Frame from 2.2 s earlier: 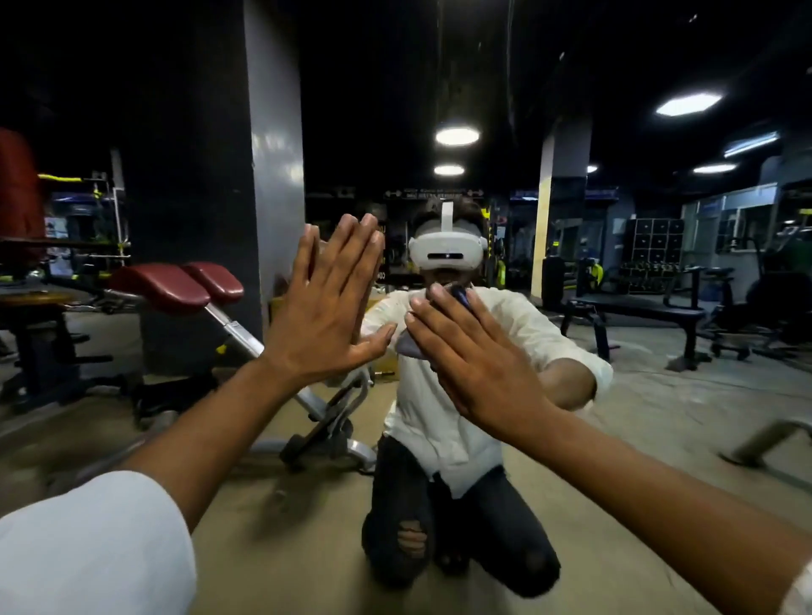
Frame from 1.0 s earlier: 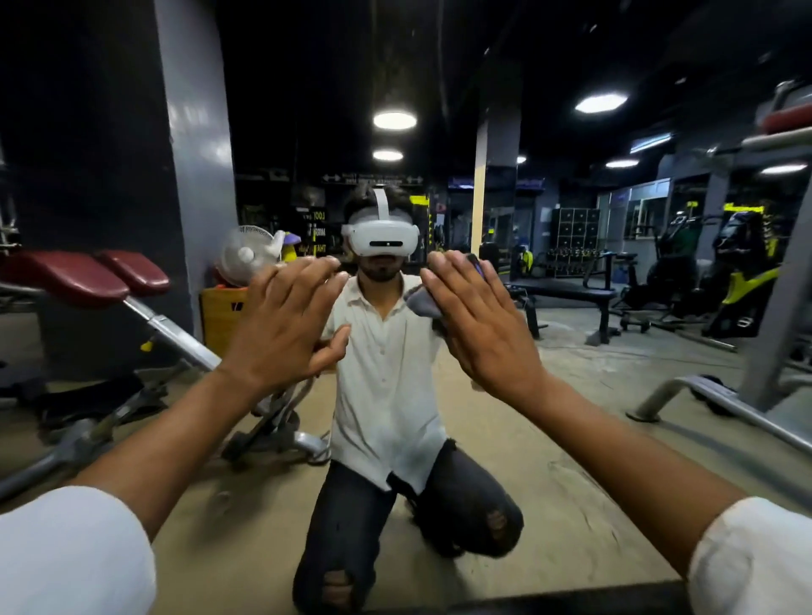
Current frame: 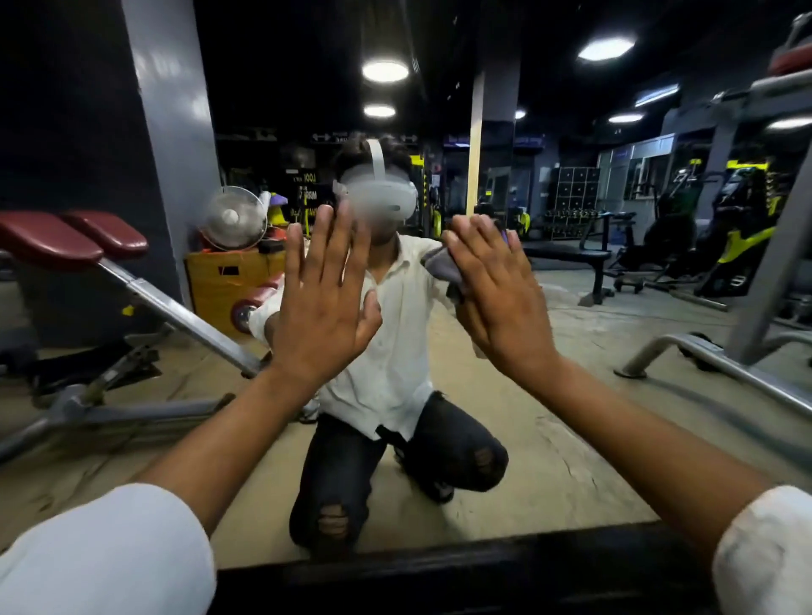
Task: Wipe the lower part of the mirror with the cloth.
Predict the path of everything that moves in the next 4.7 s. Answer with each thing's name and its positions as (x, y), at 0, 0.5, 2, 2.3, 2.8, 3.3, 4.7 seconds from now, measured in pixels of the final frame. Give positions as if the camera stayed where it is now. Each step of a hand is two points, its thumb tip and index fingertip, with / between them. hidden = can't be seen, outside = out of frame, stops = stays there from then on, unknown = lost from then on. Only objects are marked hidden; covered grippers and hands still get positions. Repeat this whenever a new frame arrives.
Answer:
grey-blue cloth: (457, 264) (451, 286) (549, 171) (517, 357) (566, 126) (589, 103) (661, 108)
left hand: (368, 286)/(354, 221) (379, 332)/(404, 279) (432, 305)/(441, 246) (474, 254)/(495, 191) (491, 234)/(507, 167) (491, 235)/(511, 167) (582, 177)/(602, 98)
right hand: (466, 280)/(463, 226) (461, 303)/(440, 260) (559, 190)/(567, 132) (531, 377)/(502, 352) (577, 139)/(587, 79) (594, 120)/(606, 58) (670, 127)/(688, 62)

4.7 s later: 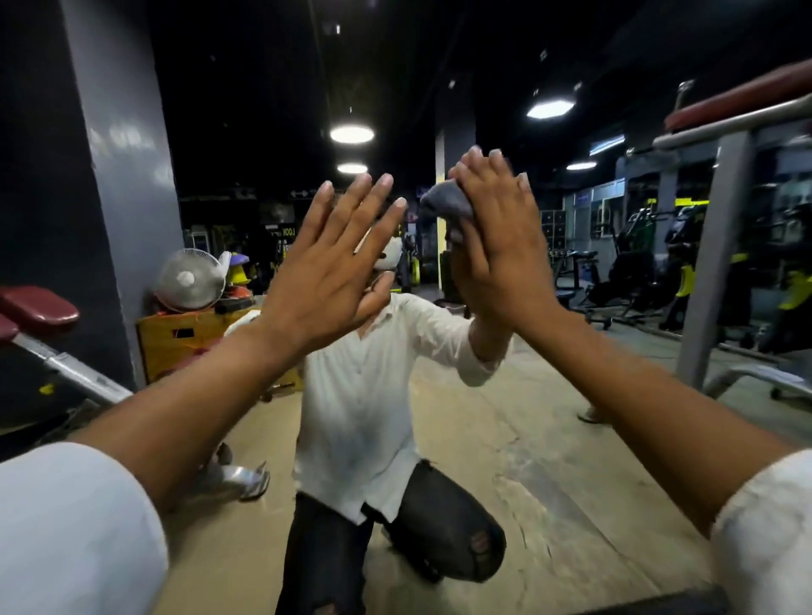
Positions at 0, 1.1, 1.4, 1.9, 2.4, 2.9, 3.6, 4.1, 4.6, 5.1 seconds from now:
grey-blue cloth: (450, 202) (461, 259) (448, 220) (588, 124) (605, 94) (541, 251) (500, 432) (573, 227) (562, 435) (583, 415)
left hand: (388, 267)/(390, 195) (388, 270)/(386, 195) (391, 267)/(372, 189) (381, 264)/(371, 192) (413, 245)/(406, 170) (451, 324)/(456, 264) (459, 392)/(470, 338) (526, 262)/(533, 195) (526, 379)/(535, 324) (519, 381)/(526, 326)
right hand: (462, 218)/(464, 161) (473, 275)/(460, 225) (456, 237)/(453, 183) (602, 137)/(622, 89) (617, 115)/(635, 61) (554, 267)/(552, 216) (512, 449)/(484, 433) (589, 233)/(576, 185) (567, 463)/(549, 435) (599, 436)/(571, 410)

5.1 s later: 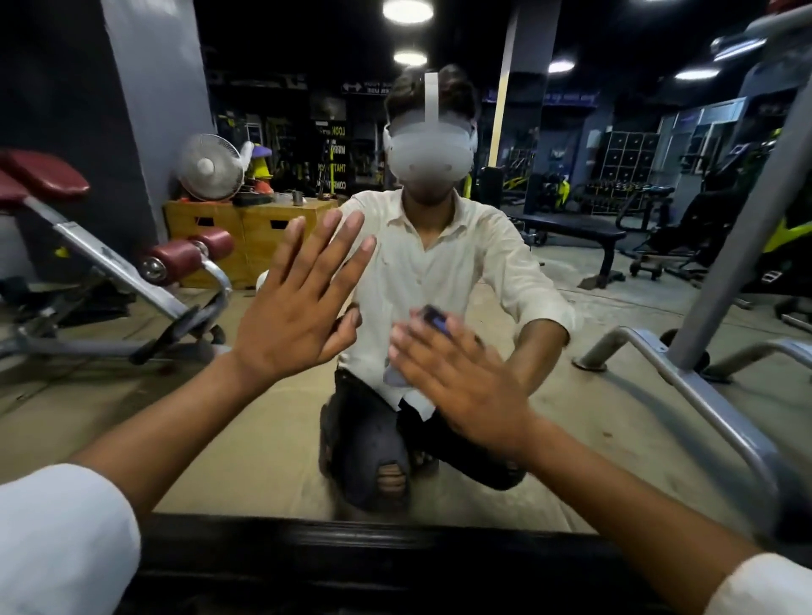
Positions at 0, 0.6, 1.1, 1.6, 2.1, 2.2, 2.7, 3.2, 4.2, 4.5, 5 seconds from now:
grey-blue cloth: (419, 342) (483, 138) (496, 236) (504, 293) (550, 291) (597, 181) (596, 243) (615, 327) (686, 190) (650, 216) (700, 150)
left hand: (354, 293)/(357, 228) (364, 255)/(375, 193) (441, 211)/(461, 129) (443, 301)/(461, 239) (447, 286)/(461, 232) (484, 244)/(498, 191) (563, 193)/(586, 113) (550, 263)/(566, 195) (562, 264)/(583, 189) (559, 237)/(577, 183) (645, 168)/(672, 69)
right hand: (433, 367)/(402, 334) (496, 168)/(479, 95) (507, 261)/(497, 202) (515, 316)/(507, 264) (560, 312)/(542, 265) (608, 208)/(615, 134) (617, 265)/(599, 216) (621, 348)/(614, 304) (685, 212)/(716, 134) (670, 234)/(646, 183) (702, 174)/(731, 95)

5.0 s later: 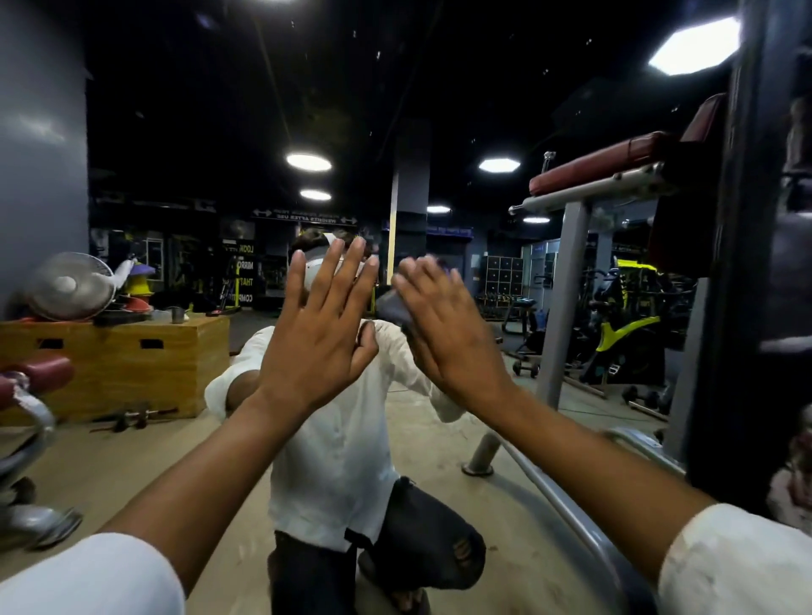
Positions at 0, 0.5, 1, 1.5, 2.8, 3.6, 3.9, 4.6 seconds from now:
grey-blue cloth: (403, 304) (420, 392) (460, 421) (493, 335) (525, 346) (555, 405) (604, 340) (657, 394)
left hand: (369, 317)/(364, 253) (372, 388)/(373, 329) (381, 397)/(371, 338) (418, 338)/(412, 287) (463, 381)/(473, 322) (546, 306)/(553, 250) (553, 305)/(550, 255) (579, 373)/(584, 320)
right hand: (412, 320)/(410, 270) (438, 413)/(423, 371) (480, 438)/(456, 402) (503, 355)/(484, 315) (531, 364)/(543, 314) (568, 425)/(547, 401) (613, 356)/(608, 311) (666, 406)/(673, 370)

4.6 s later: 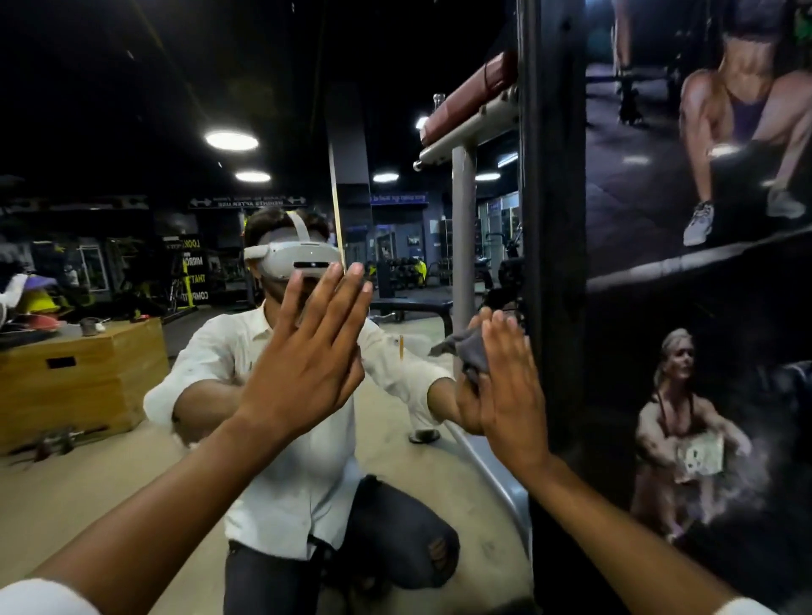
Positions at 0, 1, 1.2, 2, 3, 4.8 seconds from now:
grey-blue cloth: (472, 350) (488, 538) (494, 564) (471, 476) (470, 483) outside
left hand: (360, 342)/(360, 278) (351, 541)/(367, 484) (352, 545)/(366, 485) (359, 558)/(369, 497) (319, 547)/(340, 490) outside/(242, 602)
right hand: (478, 363)/(489, 320) (489, 555)/(507, 519) (501, 585)/(514, 545) (463, 491)/(491, 456) (467, 502)/(492, 465) outside

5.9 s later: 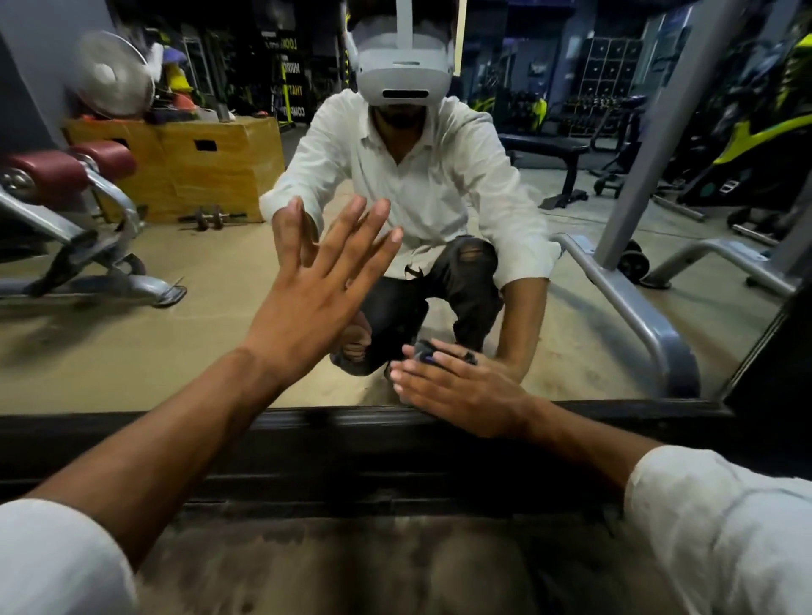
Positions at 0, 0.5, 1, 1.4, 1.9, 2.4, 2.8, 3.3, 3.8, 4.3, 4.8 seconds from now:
grey-blue cloth: (429, 361) (440, 228) (370, 370) (366, 233) (303, 277) (314, 263) (285, 295) (268, 294) (231, 378) (131, 196) (137, 322)
left hand: (367, 327)/(387, 226) (342, 314)/(348, 213) (318, 365)/(314, 280) (239, 316)/(237, 211) (224, 316)/(206, 199) (219, 349)/(210, 226) (220, 356)/(209, 238) (198, 354)/(202, 258) (120, 388)/(147, 299) (45, 331)/(32, 229) (43, 335)/outside
right hand: (435, 391)/(402, 373) (451, 252)/(417, 211) (383, 399)/(348, 382) (388, 261)/(348, 230) (324, 304)/(277, 278) (337, 297)/(287, 272) (305, 325)/(263, 297) (277, 318)/(240, 289) (243, 413)/(203, 396) (142, 242)/(93, 198) (156, 356)/(104, 331)

